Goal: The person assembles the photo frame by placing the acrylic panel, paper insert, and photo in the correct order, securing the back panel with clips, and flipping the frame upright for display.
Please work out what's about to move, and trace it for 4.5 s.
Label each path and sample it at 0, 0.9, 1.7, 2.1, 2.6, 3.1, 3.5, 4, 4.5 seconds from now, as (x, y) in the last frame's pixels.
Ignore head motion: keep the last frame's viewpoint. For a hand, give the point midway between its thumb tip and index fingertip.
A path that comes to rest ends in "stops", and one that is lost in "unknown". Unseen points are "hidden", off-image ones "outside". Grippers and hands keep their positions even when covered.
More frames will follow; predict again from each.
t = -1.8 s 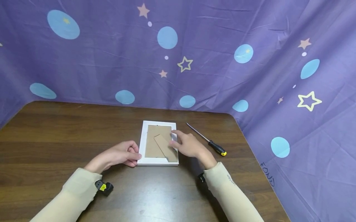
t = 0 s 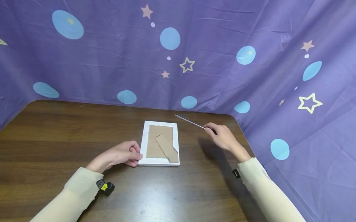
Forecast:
screwdriver with black and yellow handle: (204, 128) (189, 123) (186, 122) (185, 120) (184, 120) (184, 120) (184, 119) (183, 121) (183, 123)
left hand: (137, 156) (137, 154) (138, 151) (137, 147) (138, 146) unknown
right hand: (200, 129) (186, 123) (182, 122) (181, 120) (181, 120) (180, 119) (180, 119) (180, 122) (180, 124)

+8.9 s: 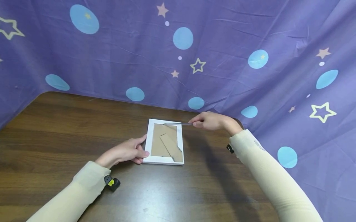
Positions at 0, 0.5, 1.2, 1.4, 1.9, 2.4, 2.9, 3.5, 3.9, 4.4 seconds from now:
screwdriver with black and yellow handle: (190, 124) (188, 126) (185, 132) (184, 134) (183, 137) (181, 138) (181, 140) (183, 134) (177, 144) (176, 144)
right hand: (187, 124) (182, 127) (180, 135) (182, 137) (183, 140) (181, 142) (180, 142) (179, 137) (171, 145) (169, 143)

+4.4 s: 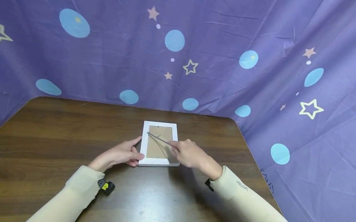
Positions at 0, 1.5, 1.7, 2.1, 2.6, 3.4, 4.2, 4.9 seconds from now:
screwdriver with black and yellow handle: (171, 145) (169, 113) (170, 114) (172, 121) (165, 120) (169, 122) stops
right hand: (164, 144) (169, 114) (170, 116) (172, 123) (166, 117) (171, 121) stops

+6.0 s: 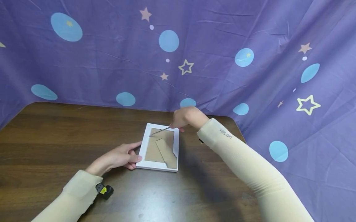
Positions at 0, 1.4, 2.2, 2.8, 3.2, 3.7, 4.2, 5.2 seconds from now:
screwdriver with black and yellow handle: (171, 127) (177, 137) (177, 140) (181, 132) (189, 142) (190, 155) (189, 158) (189, 164)
right hand: (173, 129) (176, 142) (176, 146) (181, 136) (189, 145) (191, 157) (190, 159) (190, 165)

